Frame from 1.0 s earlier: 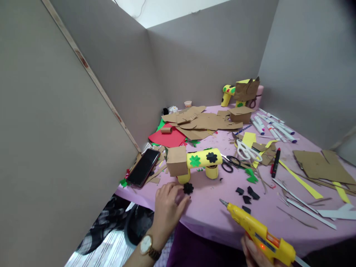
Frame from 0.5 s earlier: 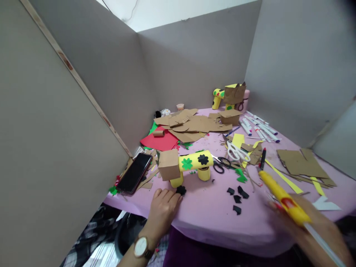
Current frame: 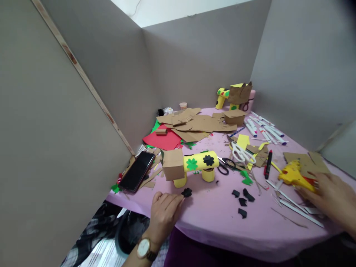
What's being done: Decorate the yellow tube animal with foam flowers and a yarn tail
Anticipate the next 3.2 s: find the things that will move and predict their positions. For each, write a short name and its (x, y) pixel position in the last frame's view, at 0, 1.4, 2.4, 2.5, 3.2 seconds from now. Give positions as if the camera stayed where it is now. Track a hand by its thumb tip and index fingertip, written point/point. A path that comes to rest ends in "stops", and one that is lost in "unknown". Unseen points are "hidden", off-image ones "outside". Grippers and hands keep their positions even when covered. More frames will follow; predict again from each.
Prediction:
black foam flower: (187, 193) (181, 182) stops
left hand: (181, 201)/(185, 199) (178, 186)/(180, 185) (181, 181)/(172, 166) (182, 181)/(172, 167) (182, 184)/(169, 167)

